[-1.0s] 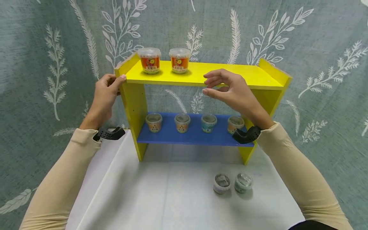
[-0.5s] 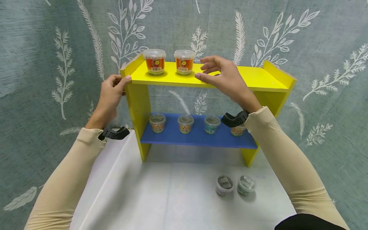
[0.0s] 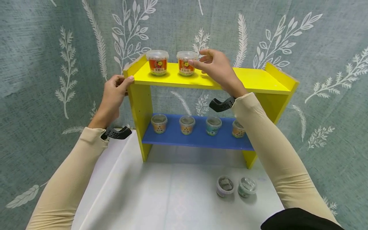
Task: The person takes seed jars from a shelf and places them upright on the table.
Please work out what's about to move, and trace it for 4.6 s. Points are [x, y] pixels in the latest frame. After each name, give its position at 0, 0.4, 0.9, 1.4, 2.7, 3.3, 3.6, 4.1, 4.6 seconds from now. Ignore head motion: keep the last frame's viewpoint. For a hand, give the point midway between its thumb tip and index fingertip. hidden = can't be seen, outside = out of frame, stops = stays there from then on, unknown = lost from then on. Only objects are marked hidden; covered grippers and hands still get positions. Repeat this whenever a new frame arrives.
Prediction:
clear seed jar with red sunflower label: [187, 63] [187, 64] [187, 64] [188, 64] [199, 66] [207, 76] [211, 82] [214, 95] [215, 108]
right hand: [189, 58] [185, 55] [182, 55] [184, 55] [197, 57] [205, 68] [208, 75] [212, 88] [212, 101]

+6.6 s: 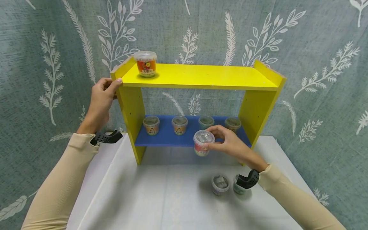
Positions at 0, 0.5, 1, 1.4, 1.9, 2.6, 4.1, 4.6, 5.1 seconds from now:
clear seed jar with red sunflower label: [203, 143] [202, 150] [200, 157] [198, 165] [197, 172] [196, 180] [195, 184] stops
right hand: [201, 139] [200, 146] [197, 154] [195, 162] [193, 168] [191, 176] [191, 176] [194, 156] [194, 138]

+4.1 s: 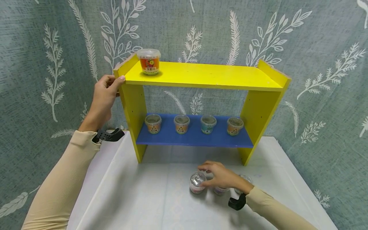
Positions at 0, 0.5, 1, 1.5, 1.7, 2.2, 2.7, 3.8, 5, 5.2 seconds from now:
right hand: [193, 175] [196, 156] [197, 138] [191, 123] [188, 117] [180, 105] [172, 91] [159, 67] [149, 56] [147, 54]

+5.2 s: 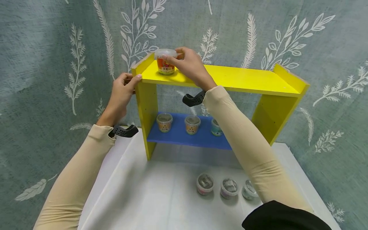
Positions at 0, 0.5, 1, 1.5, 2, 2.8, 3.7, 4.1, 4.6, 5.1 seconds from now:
clear seed jar with red sunflower label: [166, 62] [166, 62] [168, 62] [170, 63] [175, 65] [178, 72] [176, 90] [177, 103] [178, 117] [178, 127]
right hand: [164, 55] [162, 54] [164, 54] [167, 55] [172, 58] [176, 66] [173, 84] [176, 97] [176, 112] [176, 122]

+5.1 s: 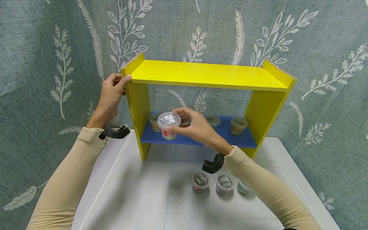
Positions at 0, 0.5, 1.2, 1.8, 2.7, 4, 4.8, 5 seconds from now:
clear seed jar with red sunflower label: [169, 126] [171, 132] [170, 149] [172, 156] [175, 169] [174, 174] stops
right hand: [166, 121] [168, 128] [167, 145] [169, 154] [172, 165] [170, 172] stops

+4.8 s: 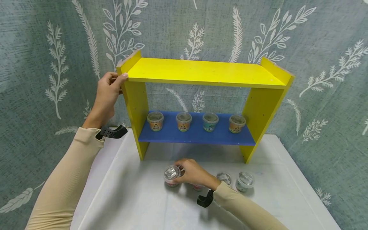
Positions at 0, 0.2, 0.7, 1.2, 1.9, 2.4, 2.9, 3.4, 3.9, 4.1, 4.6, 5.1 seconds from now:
right hand: [168, 173] [169, 171] [175, 163] [189, 148] [212, 130] [222, 121] [229, 117] [231, 117] [232, 124] stops

